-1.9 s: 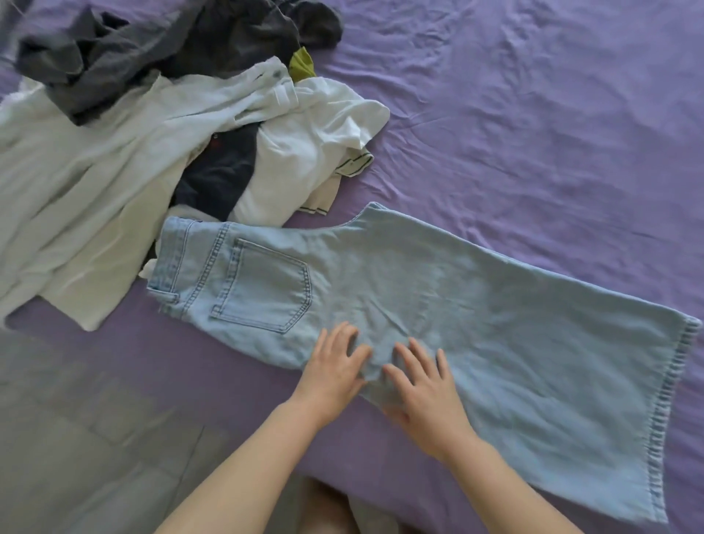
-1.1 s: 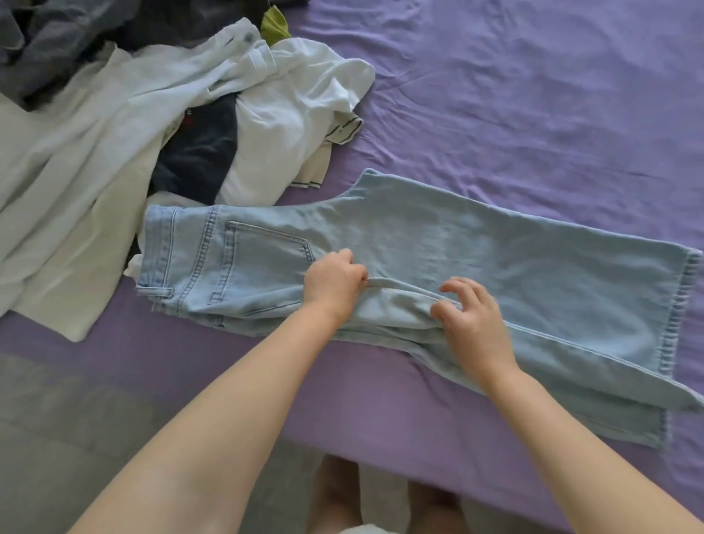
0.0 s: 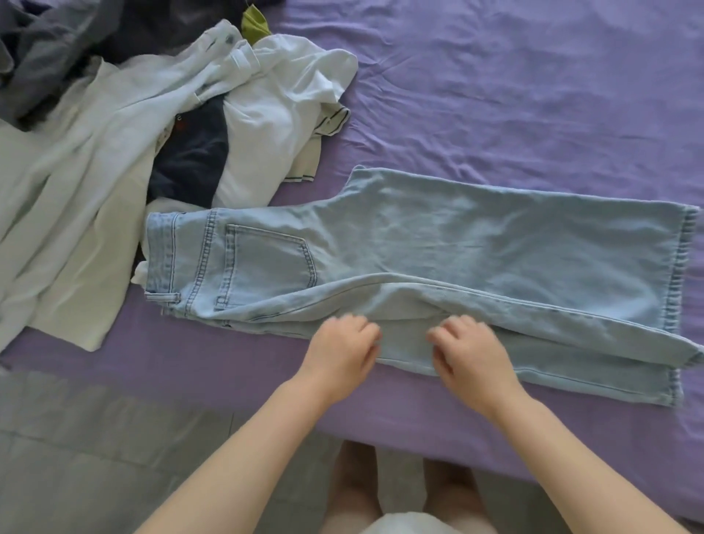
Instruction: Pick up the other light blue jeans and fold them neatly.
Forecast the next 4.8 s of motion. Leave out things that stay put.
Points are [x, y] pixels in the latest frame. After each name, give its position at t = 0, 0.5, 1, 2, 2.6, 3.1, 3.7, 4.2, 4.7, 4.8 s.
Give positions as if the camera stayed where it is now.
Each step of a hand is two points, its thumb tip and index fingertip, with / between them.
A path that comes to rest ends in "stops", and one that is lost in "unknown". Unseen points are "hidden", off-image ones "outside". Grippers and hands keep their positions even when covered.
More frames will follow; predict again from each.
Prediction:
light blue jeans: [418, 270] [419, 275] [427, 271] [433, 271] [386, 260] [362, 260] [377, 253] [501, 281] [512, 286] [513, 285]
left hand: [373, 344]/[373, 337] [394, 357]/[402, 346] [506, 347]/[541, 327] [474, 342]/[446, 282] [238, 260]/[196, 207] [189, 244]/[165, 225] [245, 175]/[237, 154] [435, 243]/[430, 214] [398, 280]/[356, 232] [397, 283]/[346, 232]
right hand: [443, 358]/[436, 345] [551, 394]/[538, 365] [631, 404]/[603, 364] [558, 360]/[591, 335] [288, 284]/[296, 238] [257, 273]/[256, 234] [239, 235]/[275, 187] [483, 295]/[501, 257] [465, 291]/[495, 250] [445, 297]/[462, 254]

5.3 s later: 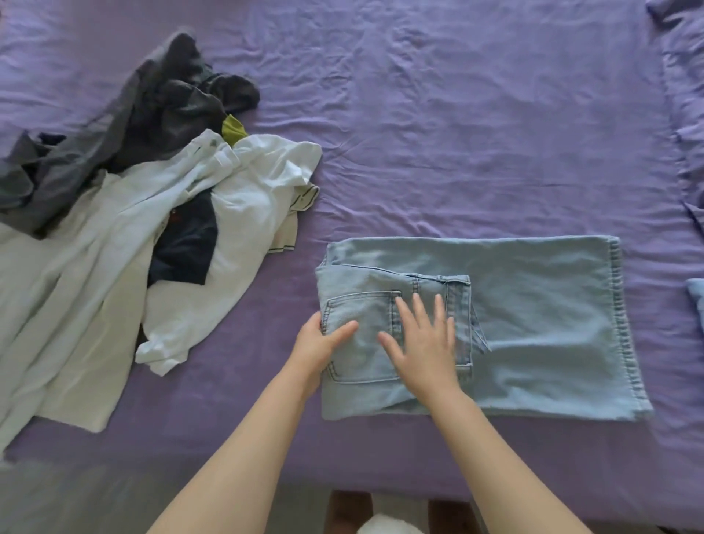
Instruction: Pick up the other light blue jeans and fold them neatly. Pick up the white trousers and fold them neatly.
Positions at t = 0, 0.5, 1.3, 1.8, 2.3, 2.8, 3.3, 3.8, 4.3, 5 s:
light blue jeans: [475, 328] [578, 333] [560, 326] [568, 331] outside outside outside outside outside hidden
left hand: [356, 324]/[344, 310] [507, 264]/[555, 267] [538, 329]/[517, 290] [508, 300]/[499, 314] [665, 282]/[620, 284] outside outside outside [669, 394]/[617, 379] [218, 519]/[207, 495]
right hand: [380, 329]/[398, 292] [563, 328]/[586, 253] [615, 330]/[646, 311] [628, 322]/[642, 335] outside outside outside outside outside [297, 482]/[314, 413]

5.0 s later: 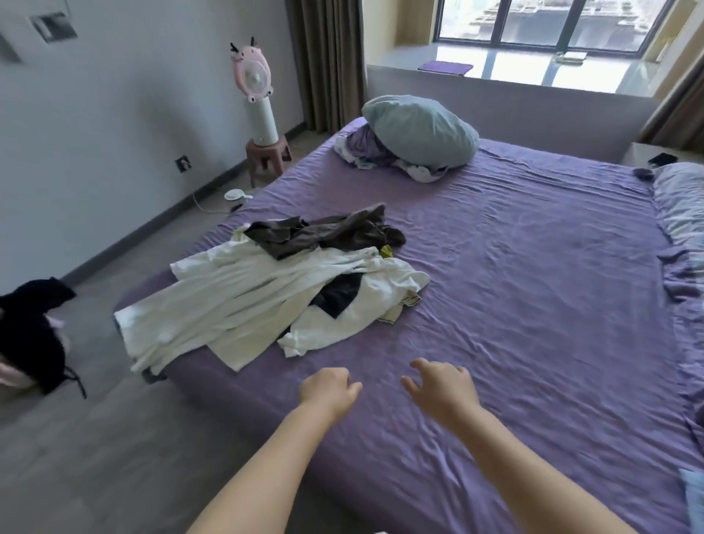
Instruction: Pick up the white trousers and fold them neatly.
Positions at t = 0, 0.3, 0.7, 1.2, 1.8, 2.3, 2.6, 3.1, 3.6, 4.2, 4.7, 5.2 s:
white trousers: [248, 292] [248, 292] [248, 292] [248, 292] [259, 296] [267, 271] [275, 273] [351, 244] [440, 298] [390, 263] [422, 254] [460, 265]
left hand: [358, 379]/[346, 379] [347, 343]/[336, 344] [333, 310]/[326, 316] [312, 262]/[311, 265] [300, 263]/[302, 264] [299, 236]/[300, 235] [317, 235]/[318, 231] [339, 157]/[340, 154] [452, 247]/[438, 204] [416, 154]/[432, 164] [461, 130]/[465, 162] [499, 156]/[494, 174]
right hand: [403, 372]/[412, 360] [381, 334]/[389, 327] [366, 294]/[371, 288] [329, 261]/[339, 255] [330, 264]/[339, 258] [340, 238]/[355, 238] [357, 241]/[376, 235] [417, 235]/[415, 239] [455, 179]/[454, 189] [447, 191]/[442, 164] [489, 161]/[490, 145] [523, 215]/[529, 192]

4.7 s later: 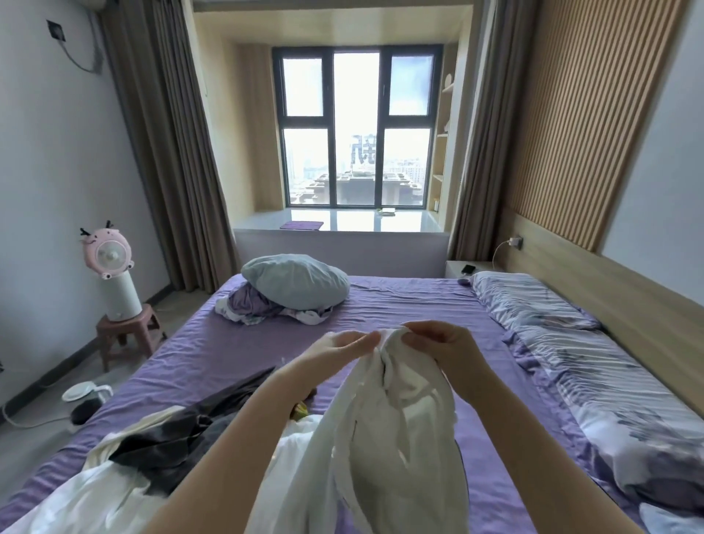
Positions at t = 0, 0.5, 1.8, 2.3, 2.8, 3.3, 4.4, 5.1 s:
white trousers: [385, 446] [416, 440] outside hidden hidden hidden hidden hidden
left hand: [380, 326]/[383, 340] [406, 331]/[407, 343] [420, 418]/[416, 427] unknown
right hand: [402, 338]/[400, 328] [443, 376]/[436, 352] [478, 447]/[476, 405] unknown

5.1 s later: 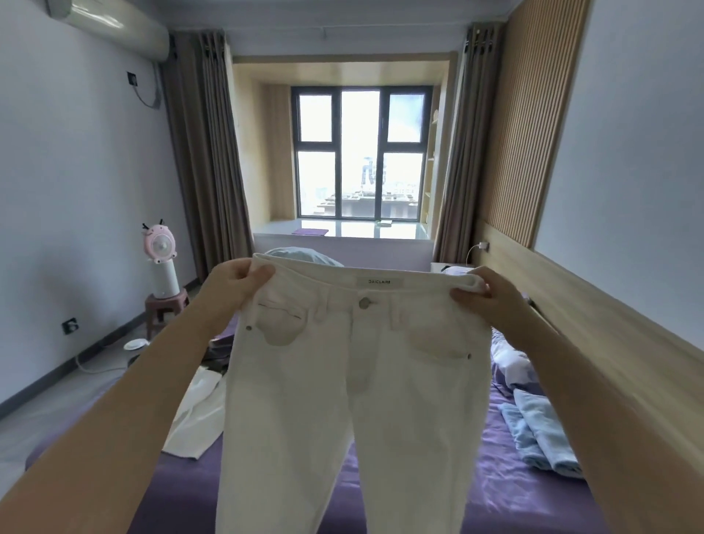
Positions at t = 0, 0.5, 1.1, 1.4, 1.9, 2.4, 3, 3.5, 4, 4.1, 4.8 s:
white trousers: [354, 407] [363, 419] [384, 429] [386, 424] [415, 406] [425, 424] [438, 411] [368, 351] [338, 331] [339, 325] [341, 368]
left hand: [275, 268]/[282, 271] [310, 294]/[305, 301] [372, 303]/[380, 310] [373, 295]/[378, 292] [382, 246]/[358, 270] [453, 300]/[423, 250] [434, 294]/[434, 279] [294, 260]/[293, 254] [280, 271]/[274, 267] [284, 267]/[277, 265] [289, 334]/[279, 344]
right hand: [451, 292]/[458, 286] [436, 292]/[441, 305] [380, 304]/[386, 309] [414, 298]/[405, 284] [438, 315]/[440, 304] [411, 317]/[427, 313] [451, 391]/[441, 361] [398, 321]/[403, 328] [376, 299]/[373, 302] [376, 295]/[376, 301] [354, 359]/[357, 357]

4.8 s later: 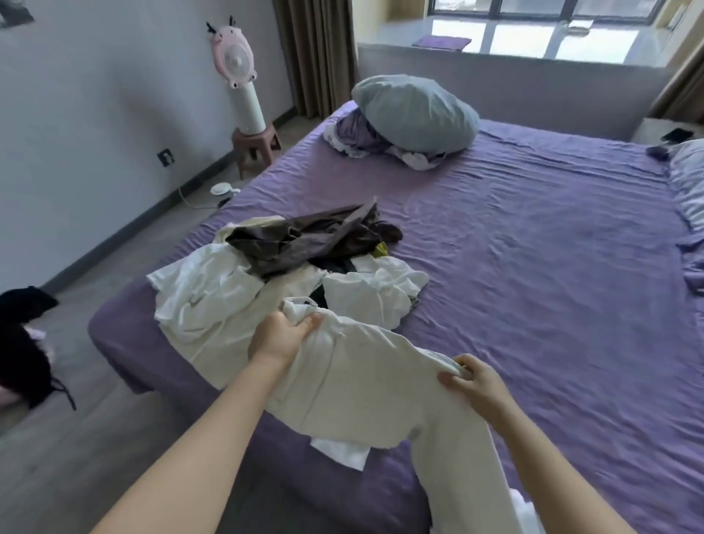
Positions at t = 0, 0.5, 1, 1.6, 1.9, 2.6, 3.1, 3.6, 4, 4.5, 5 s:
white trousers: [407, 402] [367, 394] [346, 387] [369, 398] [376, 404] [407, 380] [385, 394] [362, 395] [368, 405] [434, 418] [479, 446]
left hand: [320, 310]/[305, 318] [296, 328]/[290, 332] [276, 331]/[264, 318] [358, 395]/[365, 346] [385, 385]/[385, 355] [499, 412]/[476, 406] [356, 339]/[355, 334] [390, 363]/[399, 364] [432, 409]/[431, 397] [479, 408]/[477, 401] [530, 431]/[523, 426]
right hand: [441, 378]/[447, 376] [393, 366]/[402, 370] [373, 375]/[383, 372] [395, 366]/[401, 358] [445, 424]/[460, 416] [518, 422]/[518, 411] [350, 370]/[368, 349] [414, 393]/[415, 384] [464, 447]/[471, 452] [604, 434]/[616, 449] [601, 493]/[611, 498]

